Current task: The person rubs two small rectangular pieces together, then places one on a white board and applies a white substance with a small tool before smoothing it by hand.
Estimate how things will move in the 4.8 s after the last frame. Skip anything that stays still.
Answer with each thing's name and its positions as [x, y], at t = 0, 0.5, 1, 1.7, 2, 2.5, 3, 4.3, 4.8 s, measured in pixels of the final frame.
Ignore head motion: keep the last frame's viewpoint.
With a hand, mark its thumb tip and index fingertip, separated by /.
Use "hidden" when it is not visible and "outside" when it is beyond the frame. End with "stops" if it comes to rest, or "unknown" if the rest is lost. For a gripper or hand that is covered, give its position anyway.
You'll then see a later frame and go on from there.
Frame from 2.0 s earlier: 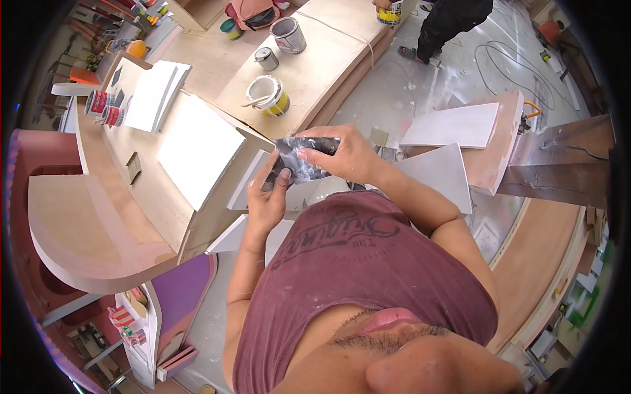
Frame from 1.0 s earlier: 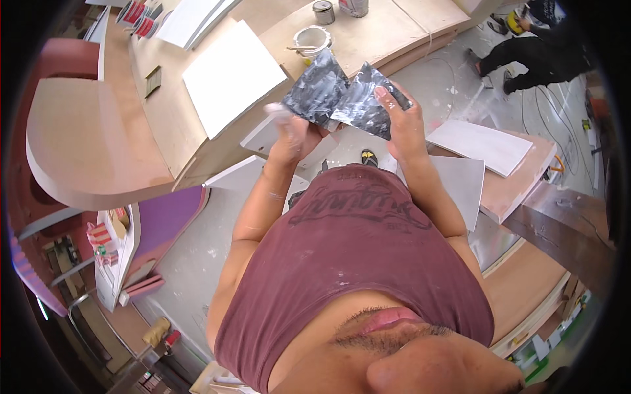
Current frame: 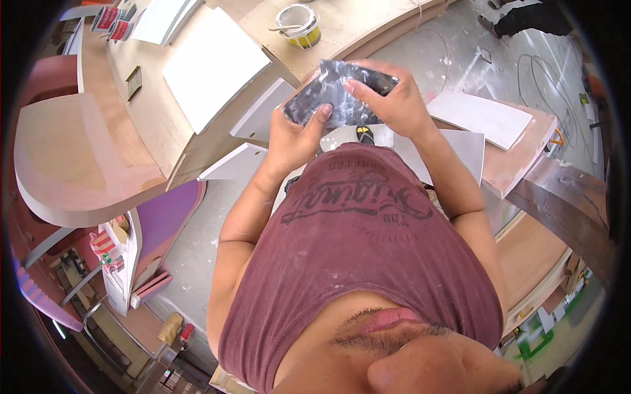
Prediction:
putty-stained metal scraper: [307, 99] [311, 104] [314, 100] [322, 76] [323, 93] [332, 73] [330, 99] [318, 61] [338, 71]
putty-stained metal scraper: [353, 93] [363, 92] [373, 86] [356, 107] [371, 95] [380, 88] [366, 100] [389, 74] [384, 62]
left hand: [326, 104]/[319, 73] [335, 106]/[325, 80] [340, 109]/[330, 81] [304, 71]/[333, 59] [300, 69]/[341, 70] [347, 92]/[352, 99] [350, 113]/[337, 117] [305, 68]/[309, 62] [333, 75]/[332, 64]
right hand: [348, 85]/[346, 73] [359, 83]/[356, 72] [371, 74]/[369, 64] [353, 101]/[351, 85] [367, 87]/[363, 76] [380, 75]/[378, 64] [367, 94]/[363, 78] [391, 67]/[396, 56] [419, 62]/[370, 53]

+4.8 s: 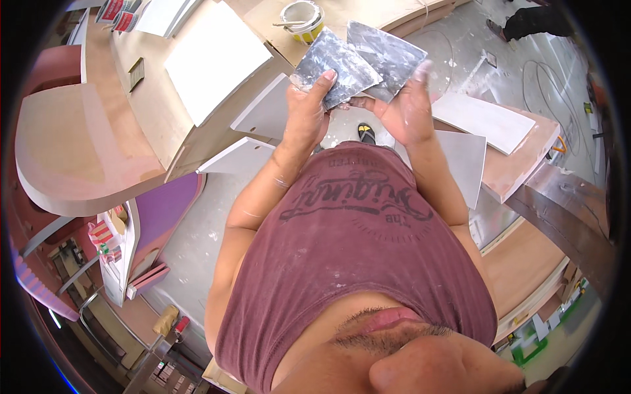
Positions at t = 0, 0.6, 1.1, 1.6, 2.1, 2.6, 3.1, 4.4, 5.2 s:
putty-stained metal scraper: [337, 67] [345, 73] [297, 126] [284, 189] [281, 194] hidden hidden hidden [207, 196]
putty-stained metal scraper: [385, 59] [388, 97] [357, 82] [295, 51] [287, 52] [292, 54] [283, 56] [224, 112] [218, 104]
large white rectangular board: [217, 62] [217, 62] [217, 62] [217, 62] [217, 62] [217, 62] [232, 84] [242, 66] [228, 54]
left hand: [332, 71]/[332, 60] [339, 73]/[343, 74] [289, 130]/[283, 121] [275, 195]/[272, 190] [268, 199]/[268, 196] [197, 49]/[205, 49] [207, 43]/[215, 50] [177, 54]/[188, 52] [185, 181]/[195, 164]
right hand: [420, 61]/[370, 50] [381, 92]/[381, 105] [362, 84]/[361, 72] [286, 42]/[289, 35] [281, 43]/[274, 40] [281, 47]/[285, 36] [275, 44]/[276, 37] [210, 102]/[210, 97] [207, 95]/[206, 91]

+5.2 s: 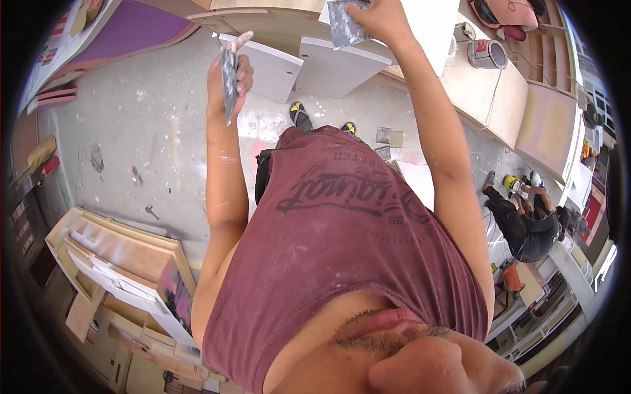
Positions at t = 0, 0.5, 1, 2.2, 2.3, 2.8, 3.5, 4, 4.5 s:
putty-stained metal scraper: [229, 83] hidden hidden [377, 94] [378, 96] [361, 80] [374, 78] [369, 79] [371, 73]
putty-stained metal scraper: [347, 24] [359, 37] [344, 26] outside outside outside [339, 2] outside outside
large white rectangular board: [419, 22] [393, 10] [405, 17] [387, 6] stops
left hand: [226, 43]/[250, 35] outside outside [385, 41]/[377, 35] [391, 61]/[383, 49] [360, 43]/[361, 59] [368, 40]/[369, 40] [365, 37]/[357, 25] [360, 35]/[354, 25]
right hand: [355, 8]/[353, 2] [356, 22]/[365, 15] [344, 8]/[345, 3] outside outside outside outside outside outside

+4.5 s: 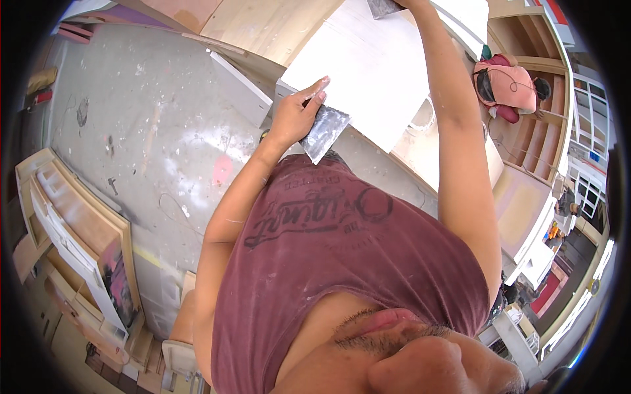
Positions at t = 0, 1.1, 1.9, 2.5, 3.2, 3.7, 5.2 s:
putty-stained metal scraper: [324, 133] [320, 136] [325, 137] [324, 137] [320, 135] [311, 130] [335, 98]
putty-stained metal scraper: [385, 7] [385, 11] [366, 12] [373, 10] [399, 97] [428, 75] [403, 40]
left hand: [326, 93]/[327, 81] [323, 97]/[325, 84] [327, 97]/[330, 84] [328, 97]/[330, 84] [325, 98]/[326, 84] [317, 92]/[318, 78] [366, 80]/[360, 43]
right hand: outside outside [347, 18]/[348, 13] [355, 13]/[358, 1] [381, 103]/[381, 85] [427, 89]/[428, 70] [414, 29]/[414, 30]

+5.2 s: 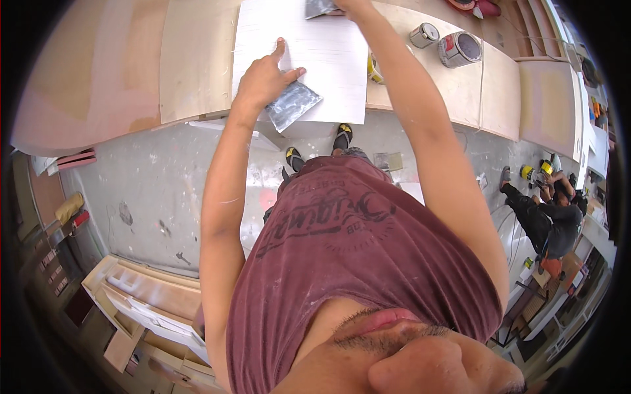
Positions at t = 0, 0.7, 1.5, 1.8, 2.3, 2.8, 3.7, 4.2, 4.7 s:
putty-stained metal scraper: [292, 104] [296, 105] [300, 102] [301, 102] [294, 104] [292, 101] [234, 24] [229, 29] [230, 41]
putty-stained metal scraper: [320, 8] [288, 15] hidden hidden [358, 1] outside [403, 86] [401, 93] [396, 91]
large white rectangular board: [302, 55] [302, 55] [302, 55] [302, 55] [302, 55] [302, 55] [291, 59] stops
left hand: [304, 72]/[279, 44] [303, 76]/[277, 48] [299, 72]/[283, 61] [303, 73]/[280, 45] [302, 76]/[277, 47] [297, 69]/[272, 42] [231, 7]/[225, 10] [227, 12]/[223, 15] [218, 15]/[218, 7]
right hand: outside outside/[287, 3] [242, 19]/[236, 14] [255, 4]/[251, 1] [343, 9]/outside [379, 9]/outside [407, 99]/[405, 82] [405, 100]/[403, 84] [401, 101]/[398, 84]

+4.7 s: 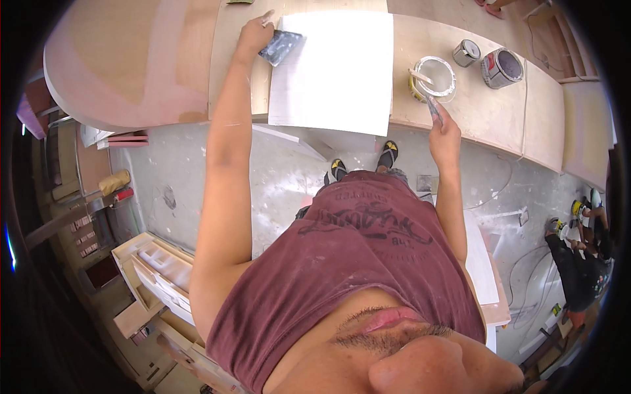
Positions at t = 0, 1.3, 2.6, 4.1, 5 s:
putty-stained metal scraper: [280, 46] [308, 138] [269, 221] [284, 202] [278, 200]
putty-stained metal scraper: [433, 107] [456, 91] [410, 43] [425, 142] [403, 113]
left hand: [269, 22]/[270, 14] [281, 124]/[285, 122] [250, 220]/[257, 217] [261, 200]/[271, 204] [258, 193]/[265, 200]
right hand: [437, 117]/[436, 101] [462, 94]/[466, 88] [406, 25]/[396, 12] [431, 147]/[429, 140] [411, 123]/[409, 114]

